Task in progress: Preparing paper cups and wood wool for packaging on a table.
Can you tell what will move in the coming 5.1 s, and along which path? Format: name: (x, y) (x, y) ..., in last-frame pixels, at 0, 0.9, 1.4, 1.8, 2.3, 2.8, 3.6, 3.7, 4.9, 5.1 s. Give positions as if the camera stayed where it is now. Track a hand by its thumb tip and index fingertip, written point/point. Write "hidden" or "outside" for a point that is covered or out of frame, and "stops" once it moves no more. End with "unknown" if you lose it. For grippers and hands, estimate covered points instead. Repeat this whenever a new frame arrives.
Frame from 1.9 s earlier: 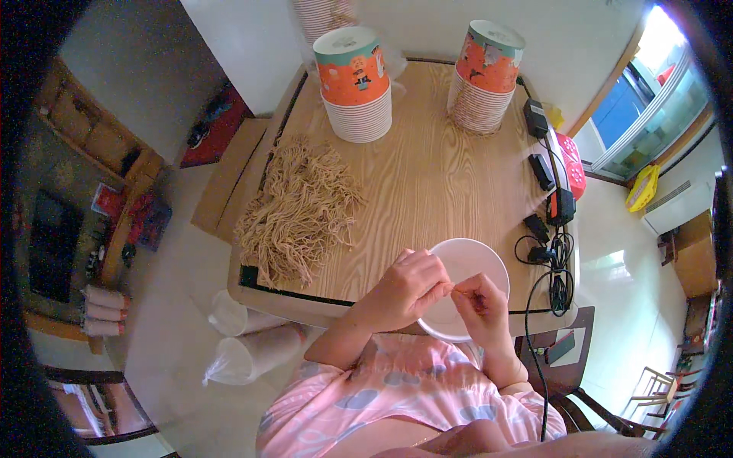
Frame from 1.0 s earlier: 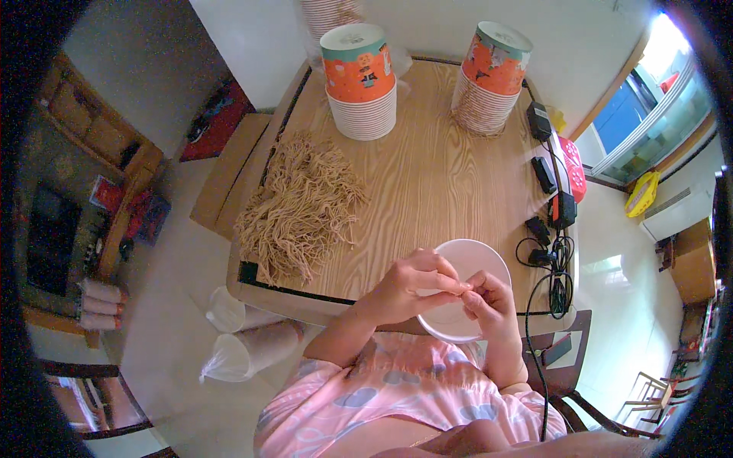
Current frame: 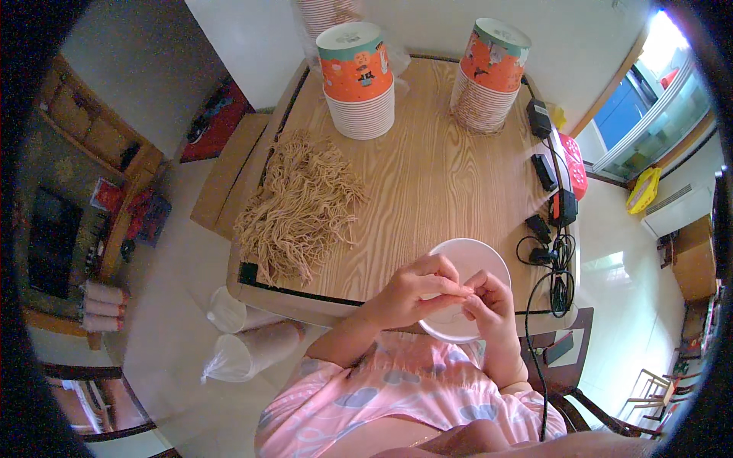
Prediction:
left hand: (460, 302)/(466, 286) (464, 294)/(439, 291) (456, 292)/(447, 288) (451, 294)/(446, 288) (453, 288)/(446, 285) (454, 291)/(441, 288) (445, 294)/(445, 288) (445, 293)/(446, 288) (431, 256)/(420, 235) (435, 267)/(425, 246)

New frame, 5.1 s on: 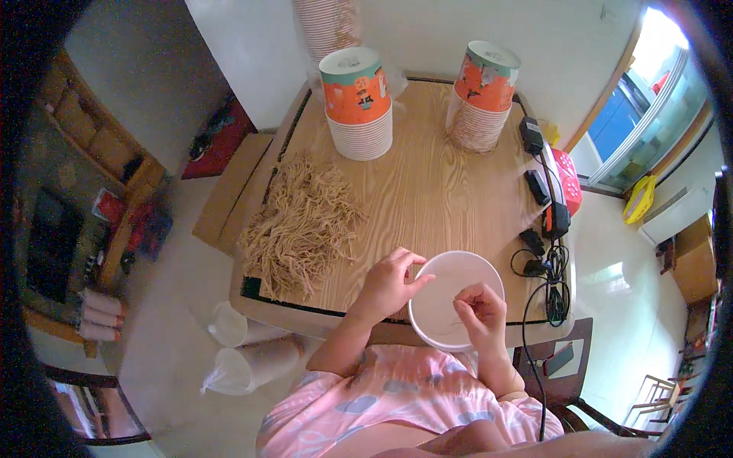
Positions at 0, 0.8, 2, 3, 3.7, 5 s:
orange and teal paper cup with white inside: (456, 299) (453, 312) (458, 301) (460, 301) (458, 304) (465, 287)
piece of tan twine: (457, 305) (443, 297) hidden hidden hidden (427, 285)
left hand: (431, 280)/(421, 260) (432, 280)/(440, 269) (443, 301)/(460, 283) (440, 301)/(452, 283) (432, 295)/(432, 290) (419, 266)/(420, 264)
right hand: (454, 305)/(458, 303) (458, 296)/(453, 294) (454, 295)/(443, 284) (456, 294)/(446, 284) (450, 292)/(445, 288) (412, 332)/(409, 318)

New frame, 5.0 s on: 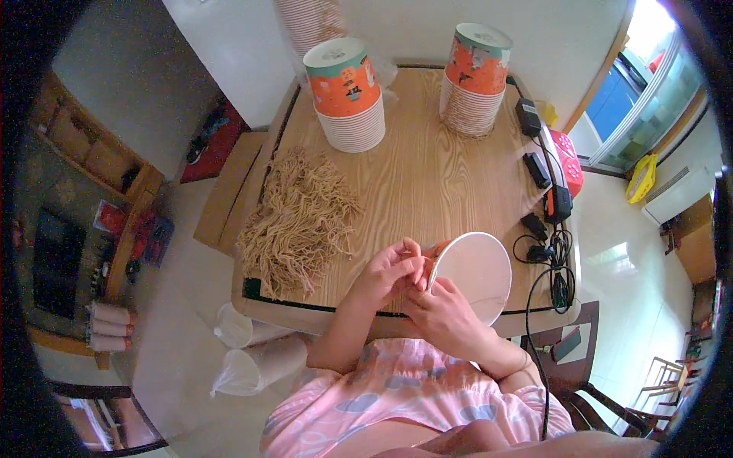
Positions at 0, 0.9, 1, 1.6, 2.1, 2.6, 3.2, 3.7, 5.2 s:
orange and teal paper cup with white inside: (466, 278) (462, 285) (452, 291) (447, 323) (445, 326) (445, 331) (443, 316) stops
piece of tan twine: (426, 278) (417, 277) (420, 278) (440, 283) (433, 286) (434, 289) (423, 308) (423, 313) (423, 299)
left hand: (418, 259)/(418, 257) (418, 276)/(417, 260) (416, 269)/(417, 258) (437, 278)/(434, 272) (433, 287)/(430, 282) (435, 292)/(432, 287) (433, 275)/(428, 272) (433, 284)/(427, 280) (439, 264)/(439, 264)
right hand: (414, 326)/(410, 312) (417, 326)/(401, 309) (418, 333)/(402, 312) (448, 266)/(437, 259) (440, 277)/(436, 281) (445, 283)/(434, 288) (440, 260)/(439, 261) (449, 276)/(440, 273) (441, 253)/(442, 246)

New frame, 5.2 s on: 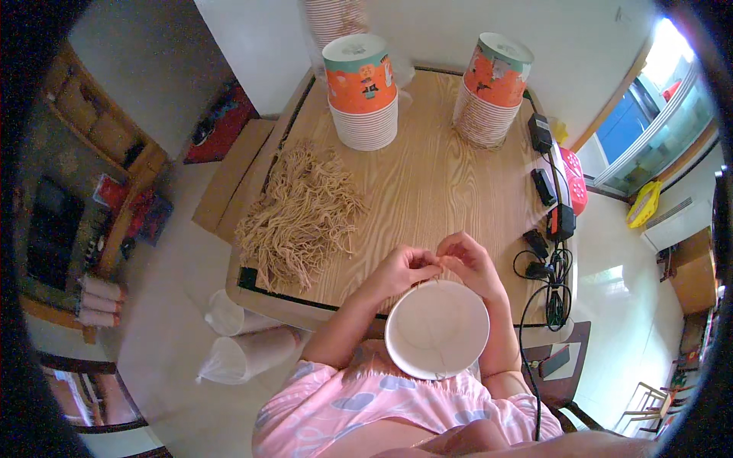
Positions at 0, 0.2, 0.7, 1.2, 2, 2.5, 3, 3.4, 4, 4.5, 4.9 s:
right hand: (443, 261)/(445, 254) (441, 268)/(438, 253) (442, 262)/(439, 261) (444, 260)/(445, 258) (447, 255)/(447, 253) (452, 256)/(453, 256) (464, 244)/(465, 256) (445, 260)/(444, 264) (447, 263)/(446, 266) (447, 262)/(447, 262) (444, 260)/(442, 258)

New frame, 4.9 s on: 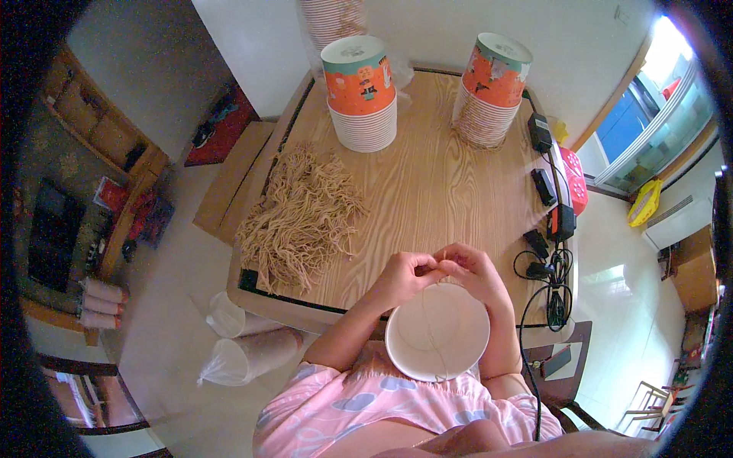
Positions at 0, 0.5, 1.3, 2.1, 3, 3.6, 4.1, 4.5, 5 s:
piece of tan twine: (425, 306) (425, 305) (423, 306) (431, 282) (432, 275) (446, 284) (441, 289) (435, 289) (421, 289)
right hand: (444, 261)/(442, 260) (449, 264)/(446, 263) (448, 267)/(446, 265) (444, 263)/(444, 263) (441, 266)/(439, 269) (451, 262)/(449, 266) (447, 281)/(438, 281) (450, 276)/(449, 279) (440, 267)/(439, 261)

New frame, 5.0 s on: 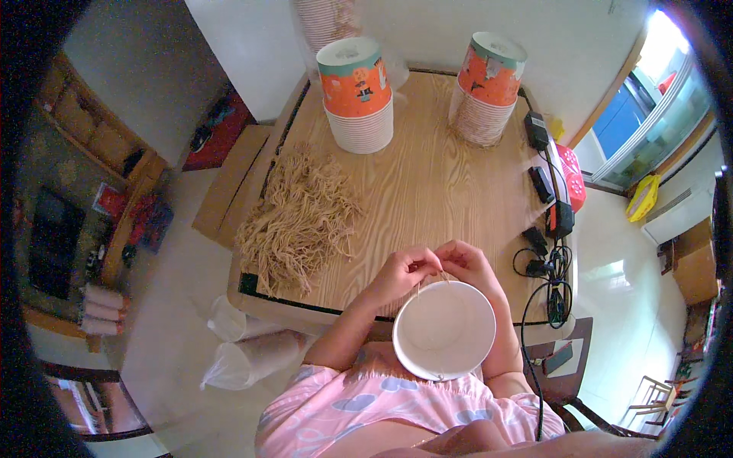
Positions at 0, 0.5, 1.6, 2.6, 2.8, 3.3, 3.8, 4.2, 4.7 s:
piece of tan twine: (421, 289) (426, 306) (426, 299) (432, 302) (433, 301) stops
left hand: (435, 267)/(434, 268) (439, 271)/(442, 262) (437, 272)/(439, 266) (443, 264)/(450, 254) (441, 262)/(449, 252) (443, 259)/(452, 246) (442, 252)/(449, 244) stops
right hand: (440, 266)/(439, 260) (441, 262)/(439, 253) (445, 285)/(444, 273) (452, 268)/(453, 265) (451, 266)/(453, 262) (451, 263)/(455, 259) (452, 256)/(455, 252) stops

